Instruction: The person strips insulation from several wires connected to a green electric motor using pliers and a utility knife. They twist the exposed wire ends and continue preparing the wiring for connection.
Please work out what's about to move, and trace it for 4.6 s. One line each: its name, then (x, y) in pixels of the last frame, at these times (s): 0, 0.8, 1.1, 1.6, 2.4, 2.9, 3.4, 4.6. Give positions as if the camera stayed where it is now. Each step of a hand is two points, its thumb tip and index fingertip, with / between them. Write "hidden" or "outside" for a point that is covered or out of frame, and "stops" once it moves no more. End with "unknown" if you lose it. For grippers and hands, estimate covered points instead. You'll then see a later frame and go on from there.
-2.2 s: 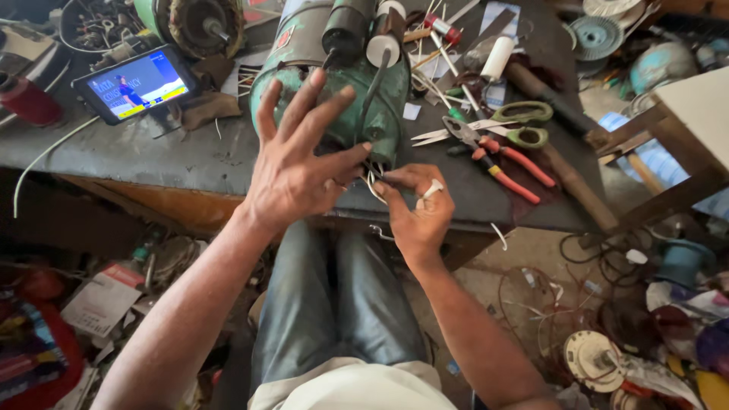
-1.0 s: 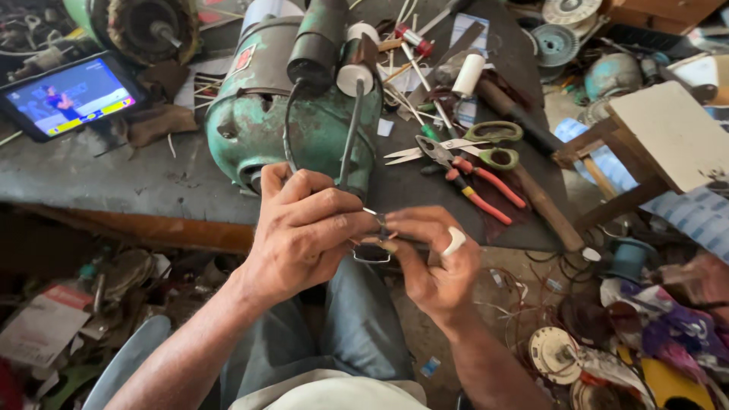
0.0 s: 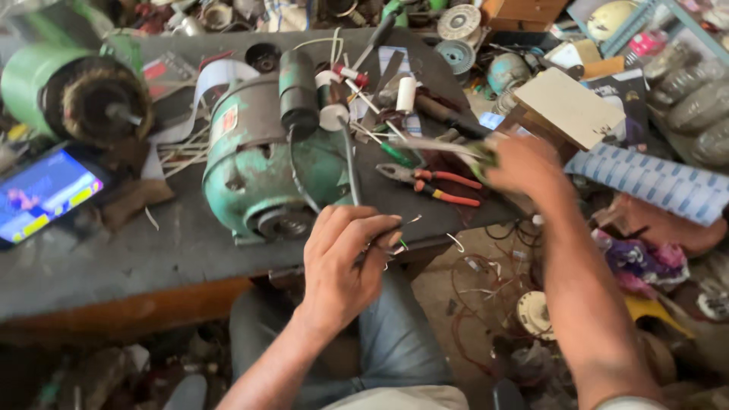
green-handled scissors: (461, 149) (418, 248) (419, 246) (415, 255) (512, 247) (427, 249) (425, 248) (490, 193)
bunch of thin motor wires: (399, 237) (386, 239) (394, 235) (391, 239) (419, 236) hidden hidden (372, 232)
white capacitor's grey cable: (351, 165) (347, 159) (348, 159) (351, 157) (363, 152) (362, 154) (367, 156) (333, 168)
left hand: (395, 230)/(392, 216) (382, 230)/(386, 223) (387, 227)/(386, 221) (390, 231)/(390, 219) (409, 244)/(409, 221) (395, 233)/(408, 217) (397, 230)/(406, 217) (384, 259)/(377, 237)
right hand: (494, 174)/(489, 157) (416, 284)/(435, 274) (417, 278)/(435, 268) (410, 296)/(425, 292) (462, 272)/(481, 256) (409, 278)/(435, 261) (420, 275)/(438, 273) (459, 228)/(475, 227)

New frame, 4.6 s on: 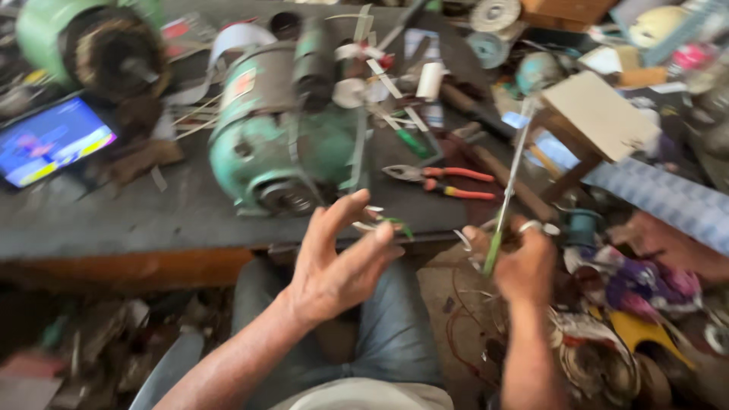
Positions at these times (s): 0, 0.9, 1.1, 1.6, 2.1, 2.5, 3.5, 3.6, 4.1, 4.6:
green-handled scissors: (507, 199) (460, 144) stops
bunch of thin motor wires: (382, 222) (368, 233) (364, 215) (367, 219) (359, 213) (372, 225) (359, 210) (363, 210) (366, 210) (352, 229)
black capacitor's dark cable: (296, 159) (301, 165) (309, 156) (315, 157) (323, 162) (314, 170) (310, 147) (303, 146) (312, 159) (312, 159)
left hand: (390, 252)/(386, 228) (346, 212)/(354, 210) (341, 214)/(348, 217) (341, 213)/(340, 226) (333, 225)/(331, 224) (322, 231)/(305, 205) (327, 234)/(359, 205) (322, 229)/(344, 202) (313, 224)/(317, 216) (363, 252)/(340, 231)
right hand: (469, 231)/(486, 233) (373, 245)/(375, 207) (359, 254)/(365, 228) (369, 255)/(367, 243) (365, 229)/(368, 228) (426, 246)/(474, 221) (370, 224)/(363, 215) (384, 229)/(383, 216) (393, 234)/(401, 213) (361, 286)/(359, 278)

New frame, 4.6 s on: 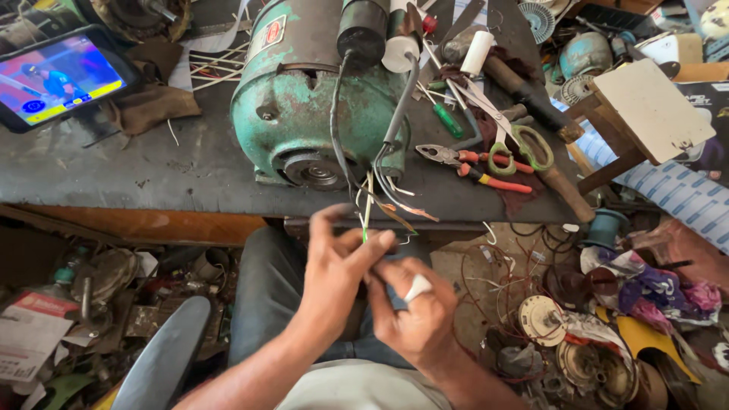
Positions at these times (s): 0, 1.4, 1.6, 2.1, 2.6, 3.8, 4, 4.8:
bunch of thin motor wires: (371, 211) (391, 216) (403, 212) (397, 214) (386, 202) (380, 197) stops
left hand: (382, 237)/(357, 210) (354, 245)/(361, 224) (383, 218)/(397, 195) (382, 212)/(399, 195) (373, 213)/(369, 205) (369, 216)/(383, 195) (367, 218)/(384, 199) (364, 210)/(364, 203)
right hand: (376, 274)/(375, 266) (422, 224)/(426, 217) (419, 228)/(425, 221) (438, 220)/(441, 216) (420, 236)/(437, 207) (402, 247)/(412, 230) (417, 216)/(430, 194) (416, 207)/(415, 198)

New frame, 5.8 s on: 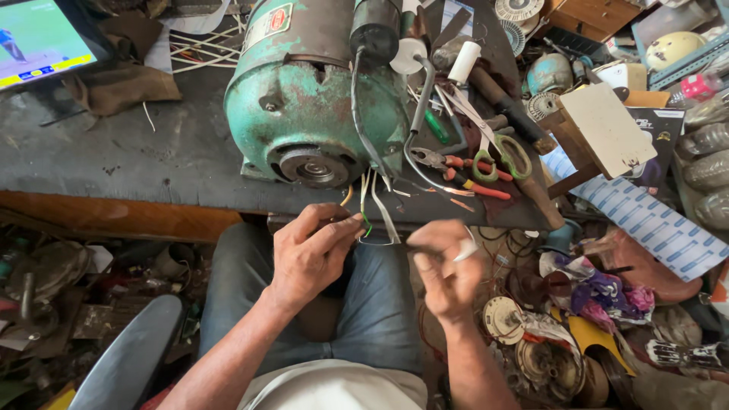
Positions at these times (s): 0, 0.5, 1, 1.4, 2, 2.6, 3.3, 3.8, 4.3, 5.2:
red-handled pliers: (458, 170) (458, 170) (458, 170) (458, 170) (458, 170) (458, 170) (424, 259) (417, 251) (417, 249) (452, 235)
bunch of thin motor wires: (370, 203) (370, 201) (371, 203) (386, 193) (377, 192) (397, 195) (376, 177) (390, 190) (385, 187) (371, 189)
left hand: (361, 229)/(360, 215) (361, 233)/(361, 221) (355, 227)/(353, 220) (395, 226)/(386, 202) (372, 204)/(389, 194) (393, 212)/(415, 201) (394, 206)/(416, 194) (390, 214)/(411, 194) (390, 218)/(410, 196) (375, 235)/(371, 219)
right hand: (416, 252)/(416, 237) (437, 194)/(445, 186) (403, 220)/(406, 214) (420, 216)/(421, 206) (503, 167)/(528, 156) (485, 167)/(488, 162) (429, 299)/(418, 259) (402, 285)/(408, 245) (400, 281)/(408, 258) (444, 261)/(443, 233)

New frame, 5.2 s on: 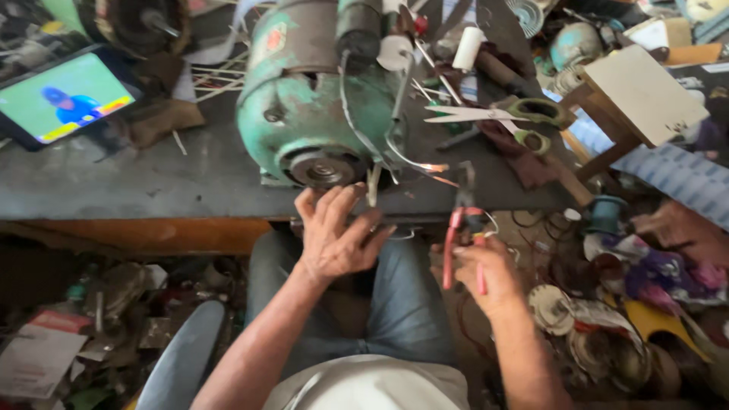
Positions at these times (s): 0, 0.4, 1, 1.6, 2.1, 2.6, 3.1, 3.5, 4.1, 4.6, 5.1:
red-handled pliers: (466, 222) (447, 232) (418, 224) (433, 227) (428, 222) (424, 221) (421, 217) (425, 218) (447, 206) (466, 221) (467, 243)
bunch of thin motor wires: (375, 184) (388, 182) (388, 182) (388, 175) (388, 170) (394, 166) (392, 165) (393, 167) (387, 172) (379, 192) (364, 176)
left hand: (384, 228)/(377, 213) (384, 193)/(398, 177) (384, 196)/(396, 177) (402, 208)/(411, 181) (398, 200)/(409, 175) (394, 198)/(406, 169) (402, 197)/(408, 170) (393, 195)/(405, 168) (391, 201)/(405, 176) (361, 214)/(359, 205) (384, 205)/(403, 188)
right hand: (462, 249)/(458, 222) (432, 280)/(435, 233) (403, 265)/(412, 228) (423, 259)/(425, 228) (423, 251)/(432, 217) (415, 253)/(419, 216) (413, 250)/(418, 212) (415, 244)/(417, 225) (453, 233)/(445, 195) (458, 255)/(462, 217) (451, 285)/(464, 252)

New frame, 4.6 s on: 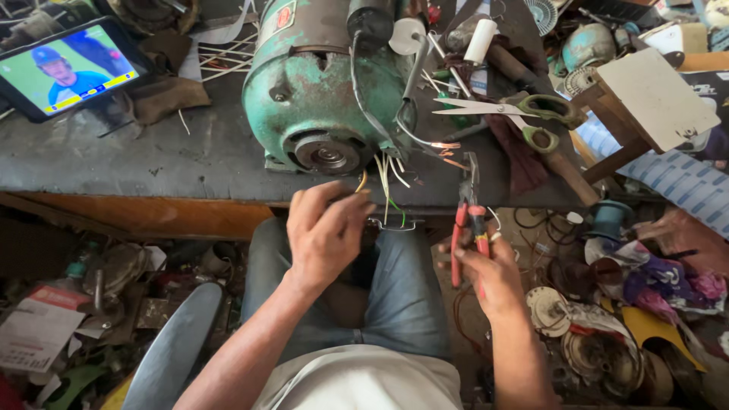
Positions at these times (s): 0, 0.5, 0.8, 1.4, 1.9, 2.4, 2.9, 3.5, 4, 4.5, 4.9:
red-handled pliers: (470, 216) (471, 239) (449, 265) (444, 223) (437, 216) (431, 213) (434, 204) (455, 118) (433, 114) stops
bunch of thin motor wires: (384, 182) (370, 165) (383, 175) (384, 167) (392, 166) (389, 168) (377, 165) (374, 187) (370, 187) (380, 187) (386, 185)
left hand: (365, 204)/(363, 194) (389, 195)/(410, 178) (376, 193)/(381, 179) (390, 189)/(401, 162) (403, 183)/(405, 163) (403, 178)/(402, 166) (392, 184)/(405, 166) (335, 211)/(334, 205) (348, 228)/(368, 212) (375, 200)/(382, 183) (378, 199)/(396, 187)
right hand: (459, 251)/(465, 213) (451, 281)/(466, 249) (437, 284)/(449, 271) (431, 274)/(443, 231) (424, 260)/(435, 222) (419, 256)/(426, 225) (424, 251)/(426, 219) (459, 139)/(472, 119) (407, 242)/(409, 235) (399, 234)/(395, 230) (422, 206)/(420, 203)

